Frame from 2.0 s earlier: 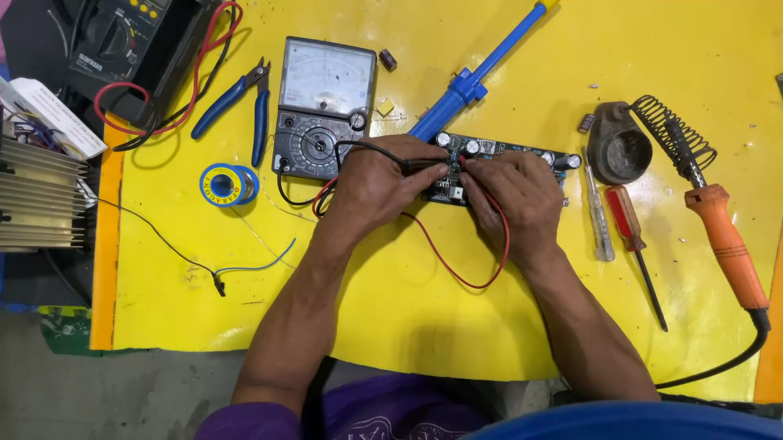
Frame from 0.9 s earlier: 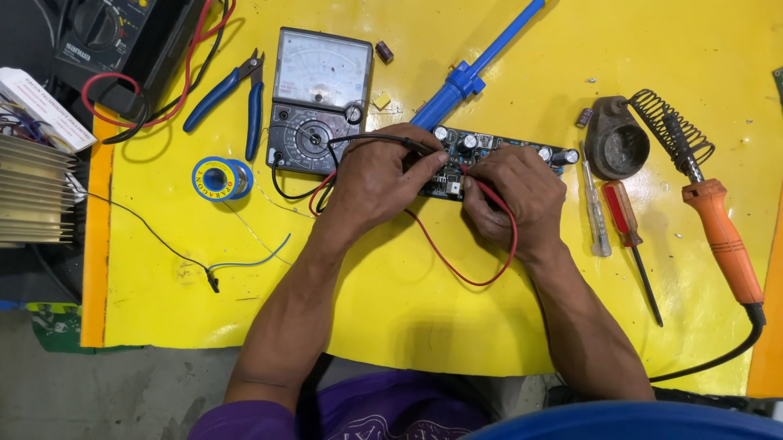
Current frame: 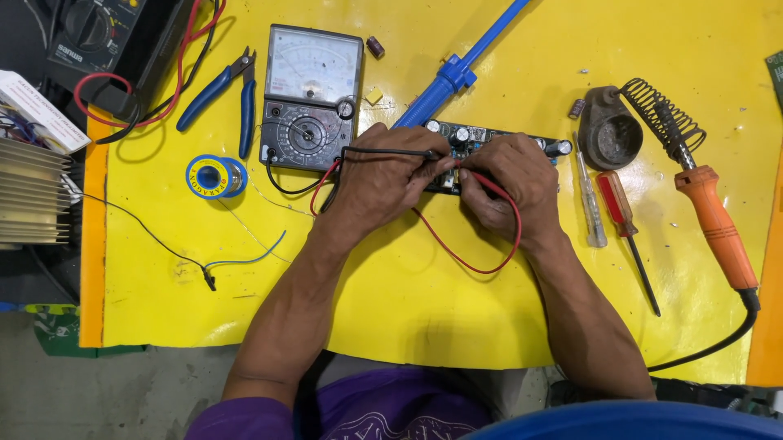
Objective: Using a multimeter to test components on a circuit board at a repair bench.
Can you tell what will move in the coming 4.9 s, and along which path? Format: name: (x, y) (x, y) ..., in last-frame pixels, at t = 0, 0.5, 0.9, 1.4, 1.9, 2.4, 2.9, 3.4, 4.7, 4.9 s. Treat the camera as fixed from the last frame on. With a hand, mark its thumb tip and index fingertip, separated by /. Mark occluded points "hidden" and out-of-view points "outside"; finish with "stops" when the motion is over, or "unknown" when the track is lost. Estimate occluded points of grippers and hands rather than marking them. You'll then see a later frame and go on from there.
red multimeter probe: (482, 178) (491, 172) (495, 162) (490, 166) (490, 166) (498, 161) (494, 160) (495, 161) (577, 158) (507, 214)
black multimeter probe: (434, 155) (429, 145) (436, 153) (435, 155) (438, 158) (436, 153) (435, 149) (433, 146) (498, 160) (443, 248)
left hand: (449, 158)/(454, 153) (449, 150)/(449, 149) (452, 159)/(454, 151) (453, 160)/(456, 153) (453, 162)/(456, 156) (458, 156)/(460, 147) (459, 154)/(459, 149) (455, 149)/(455, 149) (468, 247)/(474, 240) (455, 229)/(487, 187)
right hand: (460, 168)/(463, 166) (475, 166)/(476, 156) (470, 162)/(474, 154) (466, 164)/(470, 156) (463, 165)/(467, 157) (473, 159)/(476, 151) (470, 160)/(474, 155) (472, 159)/(474, 156) (557, 153)/(533, 145) (478, 224)/(465, 225)

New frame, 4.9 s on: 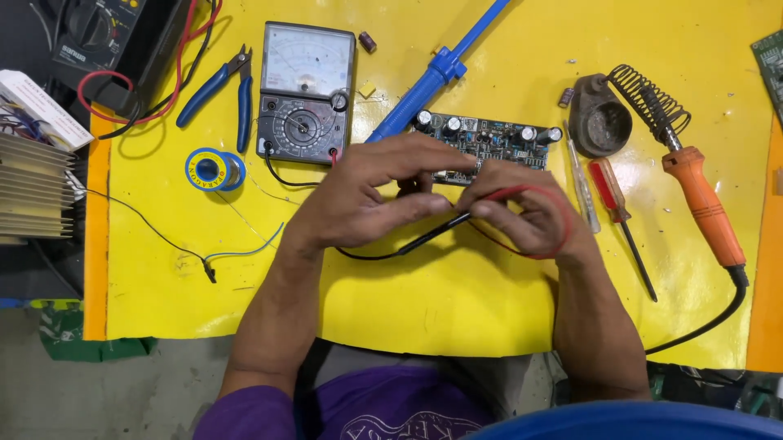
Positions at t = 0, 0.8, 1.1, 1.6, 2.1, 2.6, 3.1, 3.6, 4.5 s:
red multimeter probe: (499, 194) (395, 174) (396, 123) (393, 122) (434, 145) (436, 142) (433, 142) (431, 140) (424, 132)
black multimeter probe: (438, 230) (397, 224) (485, 161) (531, 113) (518, 113) (499, 117) (500, 136) (494, 138) (504, 134)
left hand: (447, 204)/(476, 161) (428, 191)/(445, 150) (422, 127)/(431, 97) (412, 110)/(421, 80) (450, 151)/(458, 138) (448, 144)/(454, 136) (446, 143)/(452, 138) (442, 142)/(450, 136) (442, 133)/(447, 127)
right hand: (471, 204)/(459, 207) (425, 231)/(427, 220) (519, 142)/(522, 137) (535, 129)/(545, 125) (518, 135)/(513, 141) (500, 137)/(495, 127) (477, 147)/(477, 134) (472, 146)/(474, 135) (479, 147)/(480, 135)

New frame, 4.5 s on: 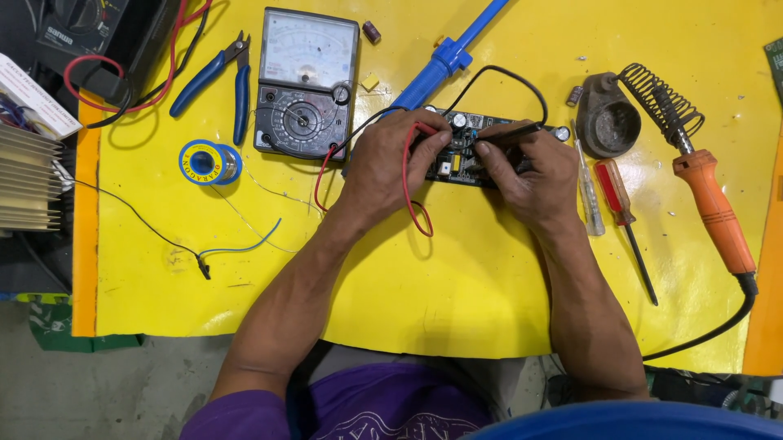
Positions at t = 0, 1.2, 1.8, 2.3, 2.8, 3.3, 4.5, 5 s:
red multimeter probe: (428, 130) (434, 137) (422, 129) (433, 140) (432, 145) (435, 142) (446, 156) (466, 152)
black multimeter probe: (510, 133) (496, 140) (499, 139) (491, 143) (489, 145) (497, 140) (584, 113) (550, 115)
left hand: (446, 131)/(452, 125) (444, 137)/(454, 137) (437, 126)/(446, 127) (438, 141)/(451, 138) (436, 148)/(450, 146) (441, 146)/(449, 140) (472, 155)/(483, 140) (480, 154)/(487, 140)
right hand: (484, 146)/(485, 134) (472, 146)/(471, 134) (473, 147)/(472, 132) (464, 145)/(465, 132) (463, 146)/(466, 133) (471, 150)/(473, 136) (551, 131)/(554, 124) (522, 135)/(525, 125)

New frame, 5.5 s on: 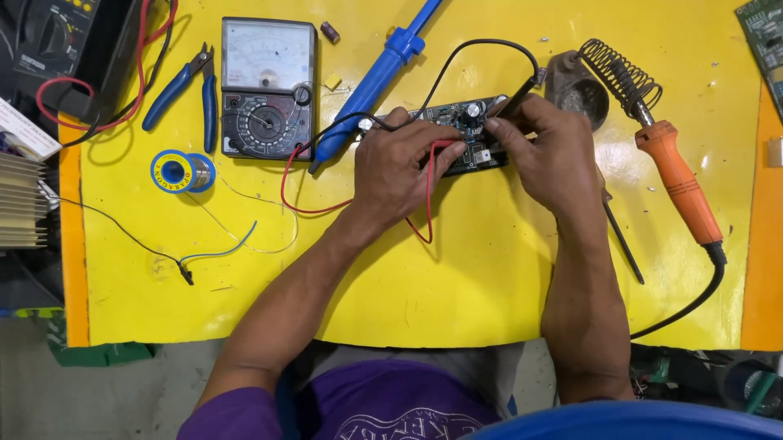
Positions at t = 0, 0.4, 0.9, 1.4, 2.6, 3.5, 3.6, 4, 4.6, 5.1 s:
red multimeter probe: (445, 143) (445, 144) (441, 144) (435, 140) (436, 140) (449, 150) (449, 150) (448, 147) (434, 133) (421, 125)
black multimeter probe: (514, 101) (521, 109) (521, 112) (524, 109) (532, 106) (523, 111) (523, 111) (525, 116) (533, 105) (516, 108)
left hand: (461, 144)/(460, 139) (454, 145)/(454, 142) (449, 145)/(454, 143) (452, 138)/(454, 137) (454, 141)/(453, 130) (461, 149)/(466, 143) (460, 150)/(464, 144) (460, 147)/(463, 142) (450, 139)/(449, 123) (434, 129)/(436, 112)

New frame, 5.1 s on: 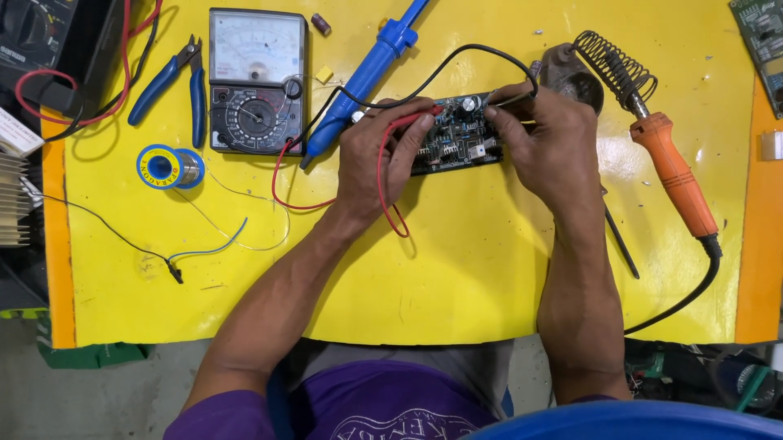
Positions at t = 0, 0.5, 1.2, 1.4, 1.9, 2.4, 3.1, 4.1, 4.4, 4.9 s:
red multimeter probe: (415, 117) (458, 128) (465, 108) (469, 109) (472, 111) (471, 111) (448, 76) (466, 50) (464, 51) (467, 59)
black multimeter probe: (511, 100) (526, 92) (542, 86) (542, 87) (540, 91) (539, 93) (530, 92) (521, 97) (518, 94) (519, 90)
left hand: (428, 121)/(431, 104) (471, 133)/(474, 118) (478, 109)/(485, 106) (480, 106)/(486, 105) (479, 110)/(484, 112) (479, 110)/(484, 112) (468, 81)/(469, 77) (477, 50)/(456, 66) (478, 57)/(461, 72) (478, 63)/(465, 81)
right hand: (489, 109)/(491, 101) (507, 105)/(509, 102) (518, 94)/(515, 87) (518, 97)/(515, 92) (517, 101)/(516, 95) (514, 102)/(514, 95) (502, 98)/(502, 93) (493, 110)/(495, 107) stops

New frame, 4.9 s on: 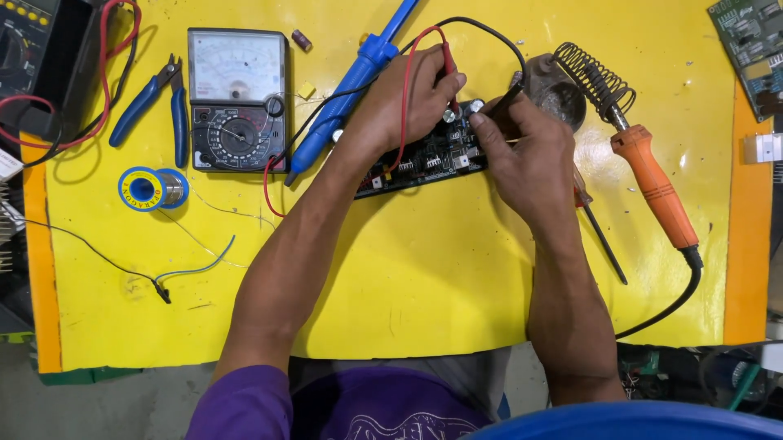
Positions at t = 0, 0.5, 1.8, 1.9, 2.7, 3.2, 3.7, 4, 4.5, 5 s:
red multimeter probe: (450, 72) (403, 87) (343, 150) (336, 132) (365, 120) (360, 120) (361, 120) (360, 117) (366, 107) (367, 107)
black multimeter probe: (503, 103) (503, 91) (468, 104) (469, 107) (452, 131) stops
circuit board with capacitors: (412, 150) (416, 150) (397, 192) stops
left hand: (462, 75)/(449, 93) (404, 88)/(393, 106) (363, 151)/(369, 135) (360, 130)/(363, 103) (383, 117)/(389, 121) (381, 120)/(387, 122) (379, 117)/(388, 121) (382, 117)/(389, 121) (388, 104)/(383, 116) (386, 107)/(382, 116)
right hand: (475, 118)/(484, 117) (476, 111)/(502, 126) (443, 124)/(448, 117) (442, 125)/(449, 117) (428, 139)/(426, 129) stops

